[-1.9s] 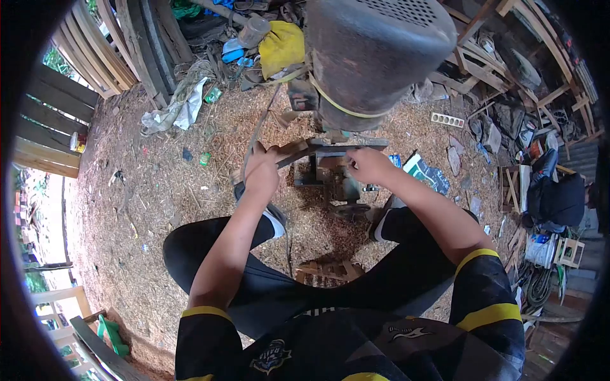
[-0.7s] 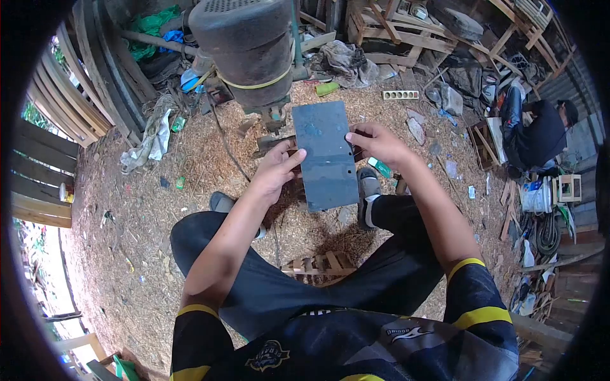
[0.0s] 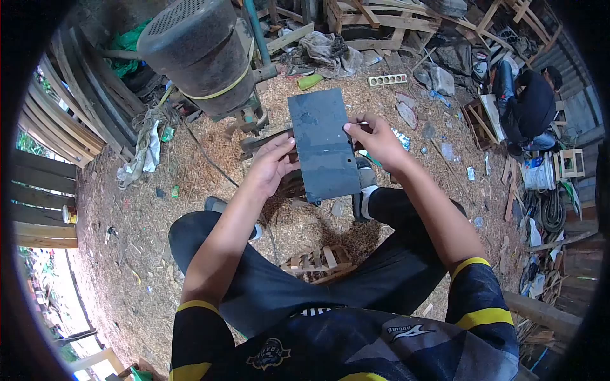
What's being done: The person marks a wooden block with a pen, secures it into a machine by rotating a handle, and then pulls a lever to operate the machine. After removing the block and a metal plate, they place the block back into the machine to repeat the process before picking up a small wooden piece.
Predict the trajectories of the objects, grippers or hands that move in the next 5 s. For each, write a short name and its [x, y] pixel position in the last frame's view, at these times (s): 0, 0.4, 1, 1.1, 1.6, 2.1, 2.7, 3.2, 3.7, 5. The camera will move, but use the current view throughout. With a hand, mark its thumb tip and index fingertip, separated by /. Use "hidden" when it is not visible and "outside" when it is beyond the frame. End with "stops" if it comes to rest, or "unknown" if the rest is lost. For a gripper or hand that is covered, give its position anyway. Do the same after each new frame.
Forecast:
dark-faced wooden block: [323, 145] [326, 149] [314, 156] [315, 155] [338, 149] [336, 147] [326, 144] [328, 144] [331, 148] [295, 113]
left hand: [292, 139]/[300, 133] [306, 146]/[304, 138] [304, 150]/[299, 143] [302, 149]/[300, 140] [301, 129]/[283, 111] [292, 117]/[303, 123] [275, 120]/[290, 124] [270, 123]/[287, 124] [270, 130]/[285, 124] [302, 171]/[285, 146]
right hand: [345, 125]/[345, 127] [340, 145]/[350, 130] [309, 199]/[340, 141] [313, 190]/[330, 147] [372, 130]/[348, 144] [359, 136]/[354, 135] [343, 131]/[345, 131] [364, 92]/[342, 111] [363, 113]/[350, 118] [315, 112]/[311, 101]

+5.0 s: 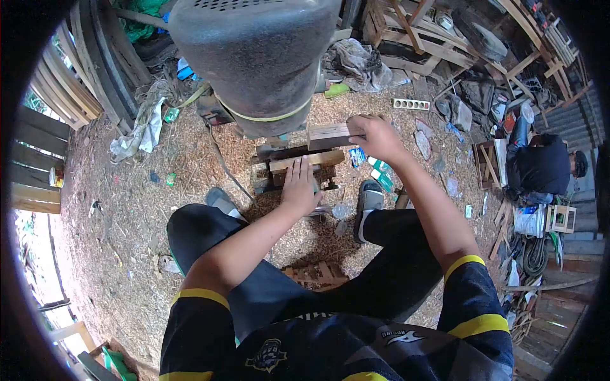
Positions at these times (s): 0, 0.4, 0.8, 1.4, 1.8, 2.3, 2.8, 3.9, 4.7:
dark-faced wooden block: [331, 136] [323, 141] [326, 133] [340, 183] [286, 204] [255, 214] [255, 210] [327, 191] [338, 141]
light wooden clamp bar: [309, 160] [307, 160] [305, 160] [298, 162] [292, 164] [309, 159] [298, 162] hidden [310, 163]
left hand: [320, 194]/[308, 163] [320, 193]/[307, 164] [318, 195]/[306, 165] [333, 181]/[326, 172] [286, 200]/[275, 187] [246, 206]/[239, 194] [248, 202]/[240, 190] [315, 178]/[309, 167] [325, 194]/[312, 165]
right hand: [353, 141]/[351, 127] [342, 138]/[340, 126] [341, 128]/[340, 116] [355, 182]/[347, 165] [313, 178]/[316, 150] [279, 170]/[278, 148] [338, 135]/[357, 125] [343, 198]/[338, 172] [359, 144]/[356, 128]

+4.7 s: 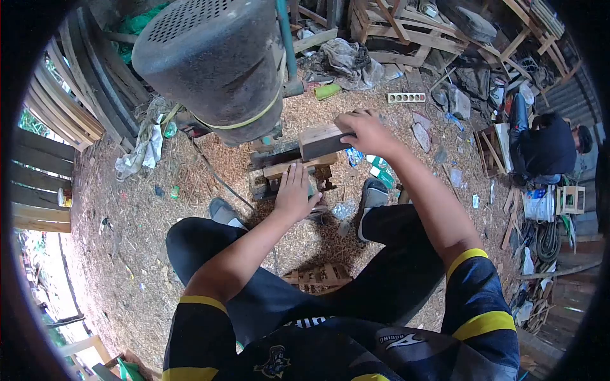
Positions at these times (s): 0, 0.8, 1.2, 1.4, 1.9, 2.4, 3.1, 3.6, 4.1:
dark-faced wooden block: [325, 141] [315, 141] [312, 140] [303, 146] [297, 151] [295, 152] [307, 149] stops
left hand: [319, 194]/[304, 167] [314, 200]/[301, 172] [313, 201]/[301, 175] [314, 202]/[302, 176] [312, 201]/[302, 178] [301, 198]/[283, 165] [304, 189]/[282, 162] [295, 181]/[281, 158] [285, 184]/[282, 161]
right hand: [345, 141]/[341, 125] [321, 133]/[313, 120] [320, 134]/[313, 120] [319, 141]/[314, 127] [315, 155]/[308, 142] [312, 158]/[300, 142] [344, 153]/[341, 125] [329, 169]/[345, 152] [320, 172]/[330, 146]

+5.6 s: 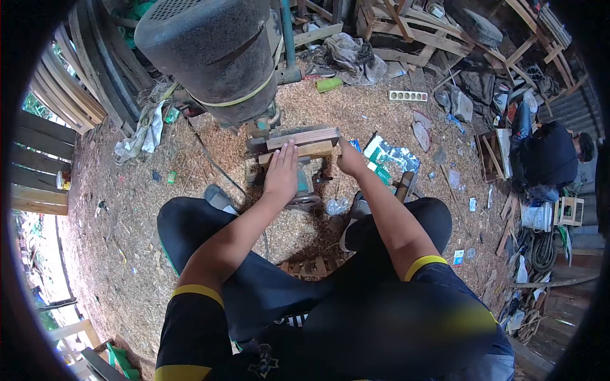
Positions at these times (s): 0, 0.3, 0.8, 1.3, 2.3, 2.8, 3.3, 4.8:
left hand: [293, 168]/[293, 146] [290, 168]/[290, 146] [288, 176]/[290, 148] [288, 175]/[291, 147] [277, 177]/[258, 155] [278, 187]/[257, 156] [275, 186]/[256, 157] [260, 185]/[256, 152]
right hand: [340, 157]/[337, 136] [337, 157]/[335, 135] [333, 153]/[336, 128] [331, 158]/[346, 157] [294, 195]/[321, 192] [301, 190]/[311, 186] [307, 186]/[302, 192] [300, 189]/[316, 187]

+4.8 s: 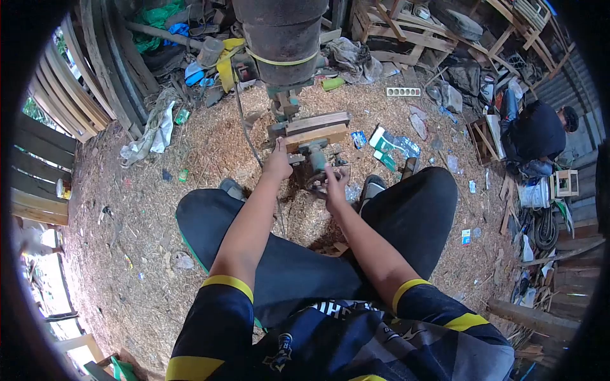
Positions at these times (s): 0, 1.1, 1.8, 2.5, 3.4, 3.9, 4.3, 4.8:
left hand: [283, 166]/[278, 137] [284, 167]/[278, 136] [300, 161]/[305, 166] [298, 179]/[302, 180] [303, 156]/[297, 167] [296, 165]/[299, 170] [302, 162]/[301, 164] [297, 164]/[296, 162]
right hand: [322, 166]/[334, 167] [307, 175]/[342, 170] [340, 158]/[325, 168] [330, 157]/[322, 171] [333, 157]/[322, 166] [327, 156]/[321, 170] [336, 158]/[326, 169] [328, 155]/[329, 169]

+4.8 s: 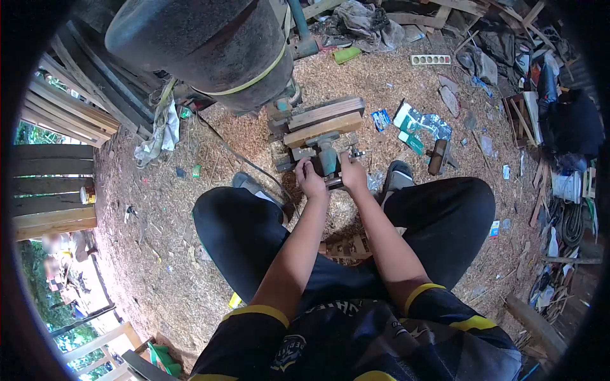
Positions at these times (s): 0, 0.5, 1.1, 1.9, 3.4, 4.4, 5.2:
right hand: [340, 151]/[344, 163] [381, 105]/[373, 113] [387, 102]/[376, 108] [359, 140]/[367, 149] [347, 159]/[340, 164] [343, 156]/[337, 166] [341, 154]/[332, 166]

